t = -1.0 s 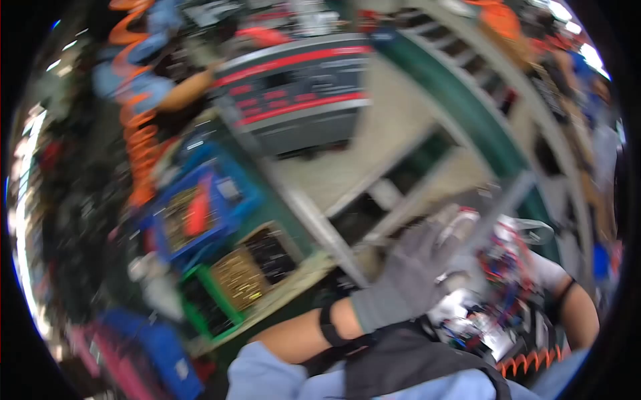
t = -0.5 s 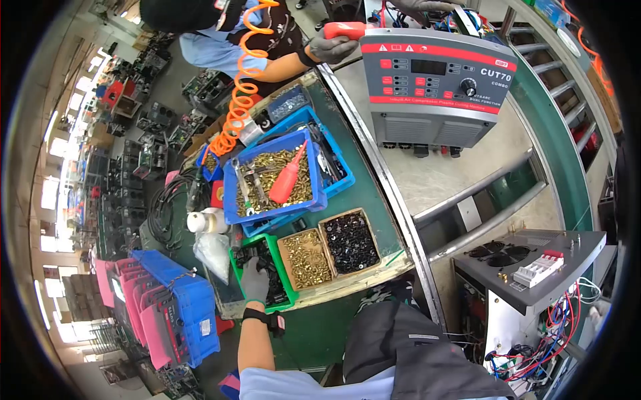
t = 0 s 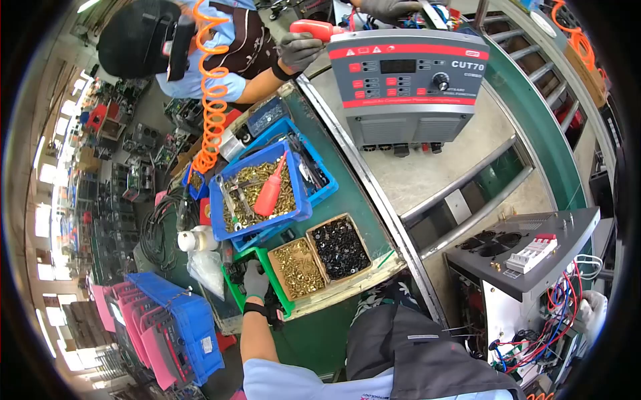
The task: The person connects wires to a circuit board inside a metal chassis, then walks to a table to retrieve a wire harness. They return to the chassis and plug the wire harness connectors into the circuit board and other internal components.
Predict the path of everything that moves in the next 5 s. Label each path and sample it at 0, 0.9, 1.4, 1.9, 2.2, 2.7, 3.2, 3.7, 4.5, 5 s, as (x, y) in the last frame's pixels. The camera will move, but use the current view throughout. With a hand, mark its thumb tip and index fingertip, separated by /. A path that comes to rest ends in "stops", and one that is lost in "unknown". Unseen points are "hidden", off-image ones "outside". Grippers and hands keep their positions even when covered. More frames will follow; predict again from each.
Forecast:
small black clip-on ferrite core: hidden hidden (533, 361) (532, 333) (556, 321) (543, 327) (559, 364) hidden hidden (563, 290)
red and blue wire bundle: (563, 305) (563, 305) (563, 305) (563, 305) (563, 305) (563, 305) (558, 310) (559, 322) (556, 275) (560, 302)
left hand: (265, 270)/(259, 264) (258, 276)/(257, 267) (516, 381)/(539, 356) (543, 293)/(579, 261) (543, 308)/(576, 265) (548, 314)/(581, 280) (547, 297)/(566, 278) (547, 307)/(572, 284) (518, 341)/(526, 332) (555, 300)/(571, 282)
right hand: (584, 306)/(585, 297) (588, 324)/(589, 312) (529, 375)/(527, 343) (531, 341)/(528, 329) (562, 317)/(557, 311) (548, 325)/(542, 319) (560, 362)/(559, 357) (560, 348)/(559, 343) (557, 297)/(561, 294) (566, 287)/(568, 283)

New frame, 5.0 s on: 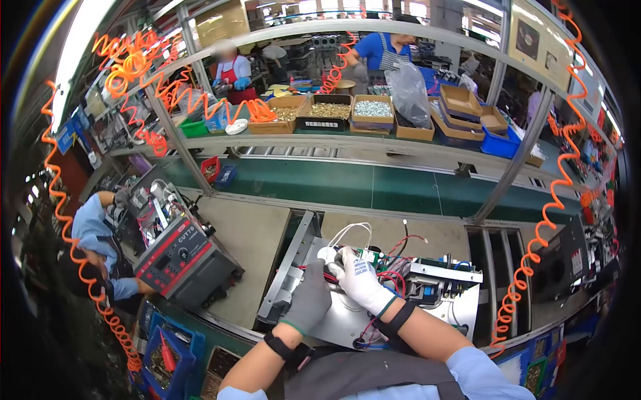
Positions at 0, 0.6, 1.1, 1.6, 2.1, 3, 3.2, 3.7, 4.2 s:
small black clip-on ferrite core: (335, 268) (337, 274) (337, 277) (339, 281) (340, 276) (338, 278) (339, 278) (328, 275) (341, 279)
red and blue wire bundle: (330, 278) (335, 282) (335, 280) (335, 282) (340, 277) (336, 278) (337, 278) (319, 271) (337, 274)
left hand: (325, 282)/(320, 262) (325, 286)/(323, 258) (325, 281)/(324, 252) (327, 279)/(323, 258) (333, 284)/(335, 268) (335, 285)/(334, 272) (333, 284)/(334, 272) (300, 292)/(302, 273) (334, 291)/(334, 265)
right hand: (330, 266)/(339, 259) (336, 279)/(333, 266) (334, 288)/(336, 271) (335, 289)/(344, 277) (339, 285)/(340, 269) (341, 284)/(342, 275) (340, 284)/(341, 274) (334, 278)/(337, 270) (349, 283)/(356, 273)

